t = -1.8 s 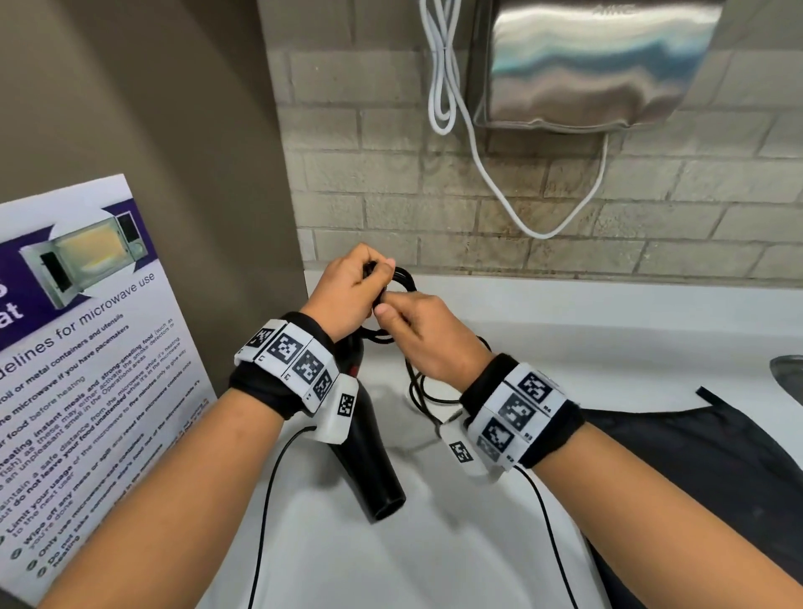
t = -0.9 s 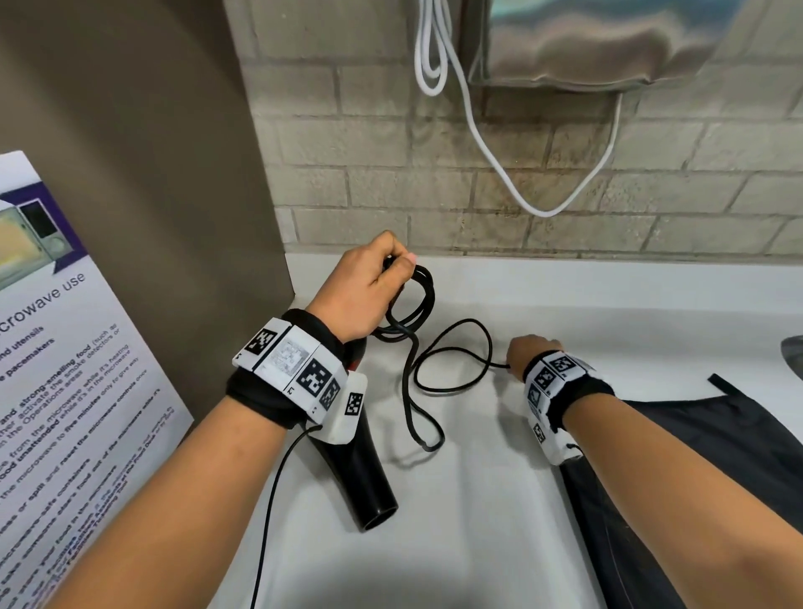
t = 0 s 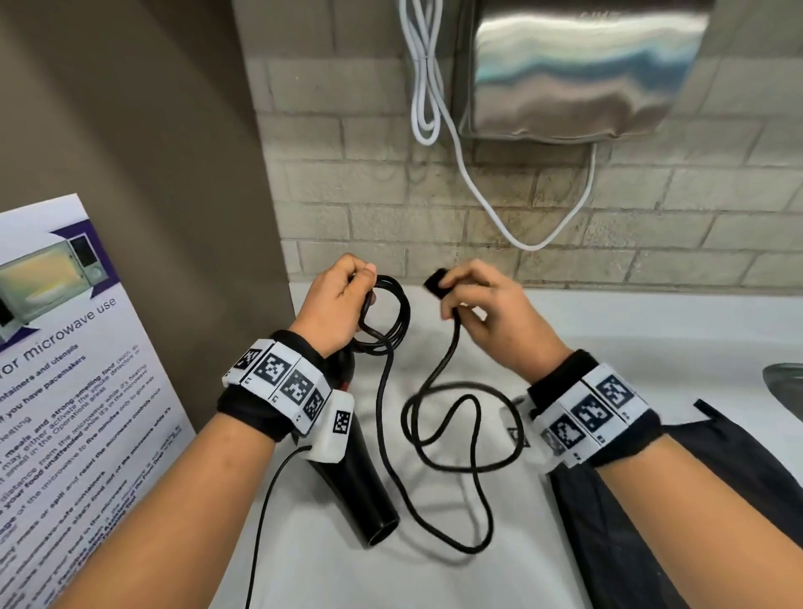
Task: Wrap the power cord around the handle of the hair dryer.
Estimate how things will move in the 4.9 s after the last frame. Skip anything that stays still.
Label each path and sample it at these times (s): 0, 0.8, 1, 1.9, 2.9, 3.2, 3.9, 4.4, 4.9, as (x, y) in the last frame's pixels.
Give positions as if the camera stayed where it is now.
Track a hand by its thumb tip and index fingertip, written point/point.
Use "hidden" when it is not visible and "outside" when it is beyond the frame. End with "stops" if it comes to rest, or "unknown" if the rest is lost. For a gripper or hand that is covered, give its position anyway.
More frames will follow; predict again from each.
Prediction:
black hair dryer: (350, 458) (350, 453) (339, 463) (327, 443) (331, 459) (334, 463) (334, 459) (340, 460) (342, 453)
black power cord: (389, 329) (372, 328) (374, 326) (343, 313) (366, 318) (376, 321) (375, 327) (375, 326) (368, 320)
left hand: (369, 265)/(374, 281) (364, 267)/(369, 283) (361, 268)/(361, 285) (296, 260)/(299, 273) (321, 267)/(324, 283) (337, 263)/(337, 282) (342, 267)/(338, 286) (341, 257)/(340, 280) (332, 252)/(330, 275)
right hand: (459, 307)/(442, 316) (376, 304)/(379, 286) (370, 306)/(366, 257) (550, 334)/(558, 345) (496, 337)/(504, 333) (491, 343)/(494, 326) (494, 314)/(487, 320) (430, 315)/(417, 320) (398, 326)/(404, 349)

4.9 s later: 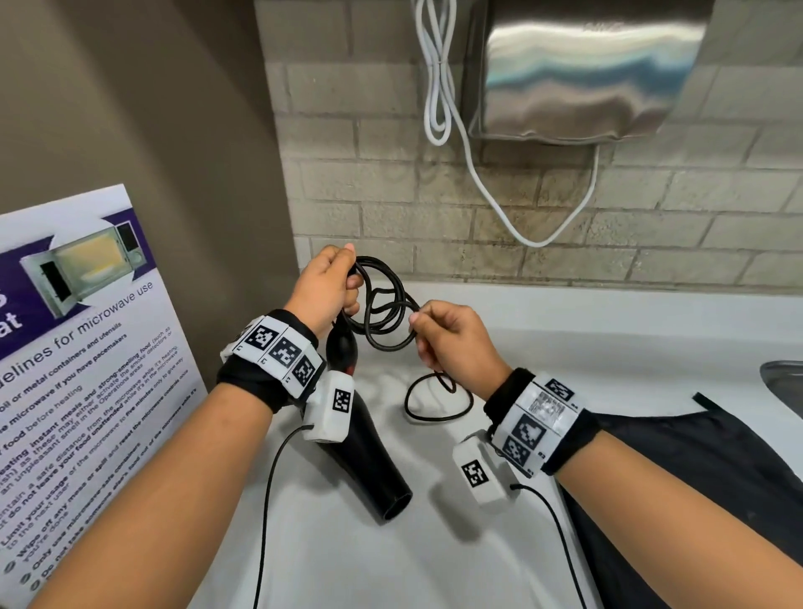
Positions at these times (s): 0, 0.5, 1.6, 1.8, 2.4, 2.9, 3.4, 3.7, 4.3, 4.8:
black hair dryer: (359, 432) (348, 446) stops
black power cord: (384, 308) (388, 314) (385, 312) (374, 314) (384, 316) (384, 330) (380, 330) (383, 326) (390, 329) (394, 322)
left hand: (350, 244)/(349, 265) (372, 254)/(376, 276) (368, 257)/(360, 277) (355, 259)/(347, 279) (367, 265)/(369, 275) (369, 278)/(369, 289) (371, 282)/(383, 281) (366, 276)/(368, 286) (381, 283)/(387, 287) (392, 275)/(386, 299)
right hand: (412, 314)/(418, 335) (379, 304)/(373, 284) (469, 320)/(463, 332) (482, 333)/(480, 340) (395, 355)/(380, 345) (405, 316)/(417, 330) (412, 298)/(392, 277) (406, 312)/(406, 321) (408, 282)/(424, 302) (408, 261)/(412, 276)

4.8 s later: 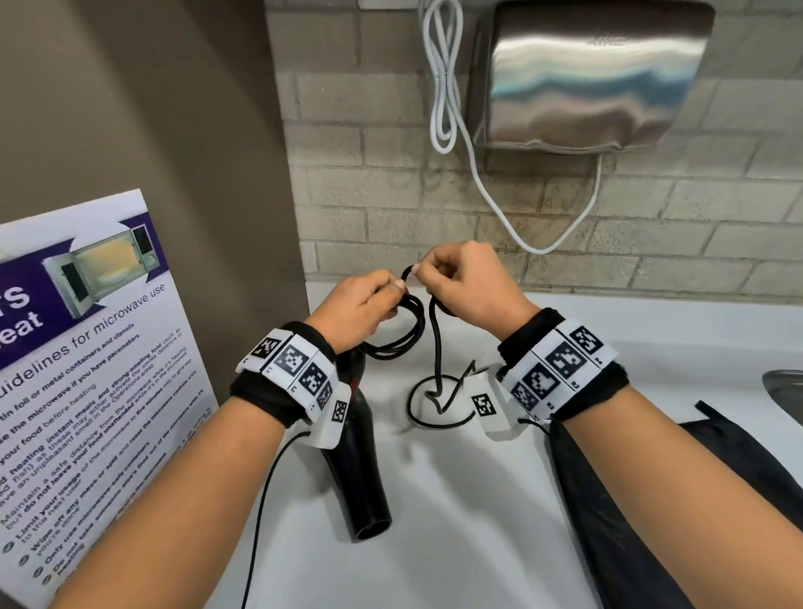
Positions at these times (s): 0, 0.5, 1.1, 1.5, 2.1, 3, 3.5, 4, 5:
black hair dryer: (354, 448) (362, 442) (358, 441) (358, 448) (367, 442) (367, 444) (370, 449) (374, 446) (377, 444)
black power cord: (399, 326) (400, 313) (385, 308) (398, 319) (410, 316) (401, 314) (414, 313) (429, 325) (426, 327)
left hand: (398, 280)/(392, 304) (385, 269)/(403, 270) (363, 257)/(381, 265) (392, 265)/(397, 284) (403, 266)/(404, 294) (401, 276)/(401, 280) (403, 269)/(404, 273) (417, 274)/(417, 279) (411, 273)/(417, 278)
right hand: (413, 267)/(418, 281) (421, 323)/(421, 274) (440, 328)/(442, 355) (421, 296)/(419, 267) (426, 266)/(436, 297) (390, 307)/(389, 329) (428, 331)/(417, 301) (508, 352)/(497, 355) (517, 318)/(501, 313)

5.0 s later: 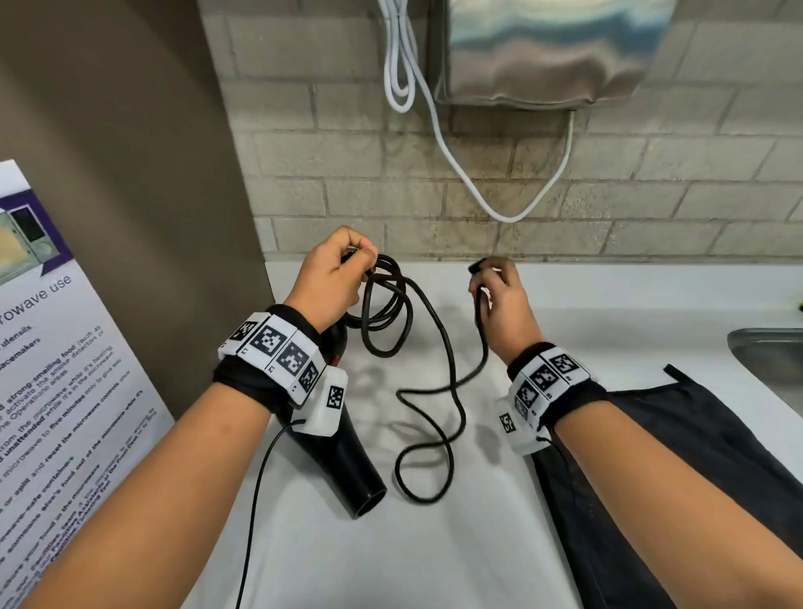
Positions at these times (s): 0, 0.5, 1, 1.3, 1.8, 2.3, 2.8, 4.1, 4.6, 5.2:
black hair dryer: (338, 437) (335, 439) (334, 438) (329, 436) (325, 439) (326, 435) (330, 432) (328, 443) (318, 447) (328, 445)
black power cord: (389, 308) (372, 293) (365, 296) (357, 307) (353, 299) (355, 294) (357, 291) (360, 289) (335, 291) (342, 292)
left hand: (368, 249)/(373, 255) (352, 246)/(361, 251) (343, 249)/(353, 252) (348, 253)/(353, 260) (333, 252)/(336, 257) (320, 249)/(326, 258) (329, 244)/(333, 254) (328, 245)/(333, 251) (309, 254)/(308, 255) (330, 239)/(332, 252)
right hand: (486, 292)/(469, 288) (402, 313)/(395, 318) (379, 291)/(382, 288) (375, 274)/(376, 238) (422, 287)/(428, 285) (490, 330)/(494, 341) (379, 299)/(362, 292) (385, 304)/(373, 314) (432, 301)/(426, 306) (368, 288)/(363, 269)

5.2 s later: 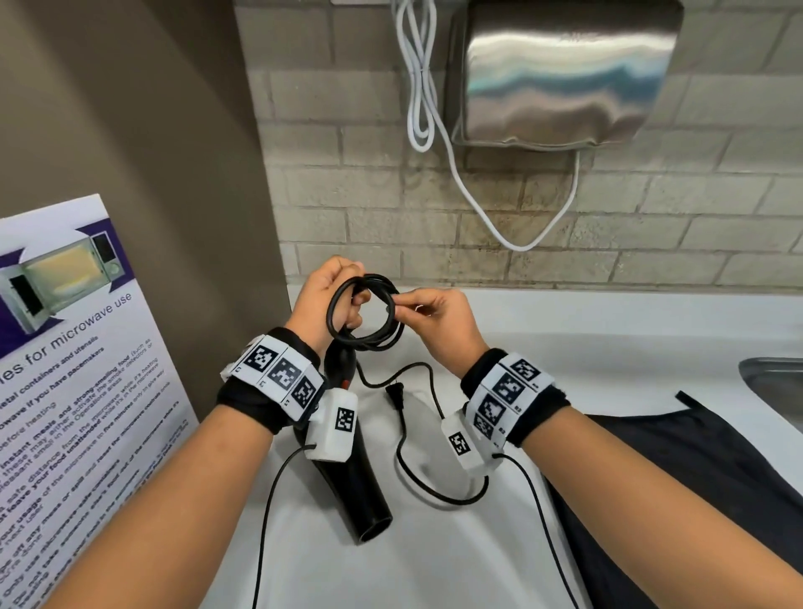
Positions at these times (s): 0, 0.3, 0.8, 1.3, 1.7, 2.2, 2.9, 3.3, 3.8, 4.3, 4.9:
black power cord: (366, 313) (374, 315) (380, 316) (382, 316) (386, 316) (380, 317) (381, 318) (383, 327) stops
left hand: (357, 264)/(360, 276) (366, 264)/(365, 279) (369, 268)/(372, 279) (367, 265)/(369, 277) (368, 270)/(367, 279) (357, 273)/(356, 281) (362, 277)/(366, 282) (377, 285)/(378, 290) (386, 282)/(376, 291) (387, 295)/(385, 297) (391, 299)/(395, 303)
right hand: (390, 310)/(386, 292) (391, 307)/(394, 276) (386, 294)/(379, 295) (424, 298)/(418, 323) (448, 313)/(446, 329) (485, 348)/(479, 338) (411, 326)/(421, 321) (403, 344)/(392, 317) (407, 301)/(410, 308) (408, 291)/(415, 288) (376, 281)/(378, 280)

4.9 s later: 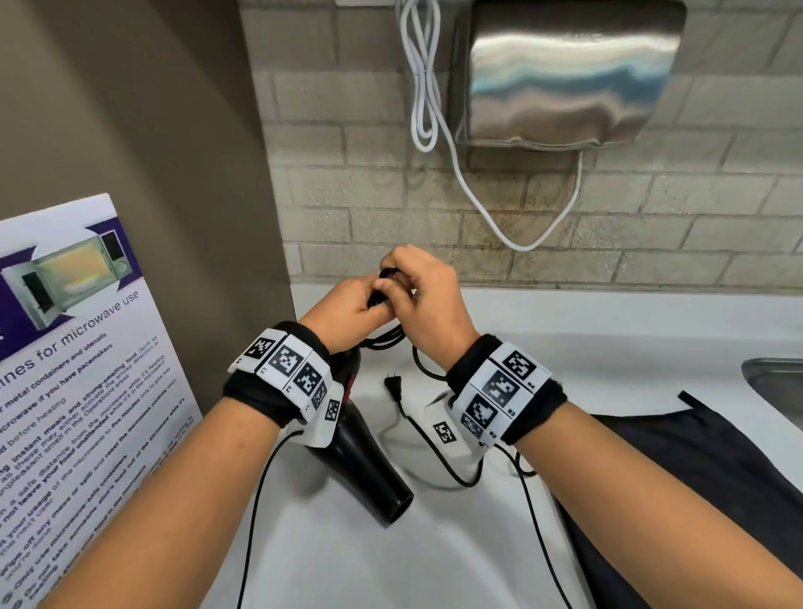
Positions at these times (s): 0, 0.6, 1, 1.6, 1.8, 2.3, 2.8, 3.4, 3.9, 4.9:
black power cord: (386, 326) (382, 316) (388, 319) (384, 323) (391, 324) (389, 326) (390, 323) (395, 314) (392, 320) (387, 310)
left hand: (395, 297)/(399, 301) (382, 274)/(392, 282) (385, 268)/(382, 291) (389, 279)/(383, 287) (403, 284)/(394, 292) (392, 288)/(387, 295) (389, 280)/(387, 289) (396, 268)/(393, 281) (398, 286)/(395, 289) (373, 273)/(373, 282)
right hand: (381, 279)/(382, 279) (399, 311)/(390, 314) (386, 319)/(380, 313) (425, 380)/(419, 397) (407, 394)/(398, 403) (392, 395)/(384, 392) (404, 337)/(411, 318) (395, 321)/(412, 308) (386, 313)/(388, 276) (507, 372)/(520, 357)

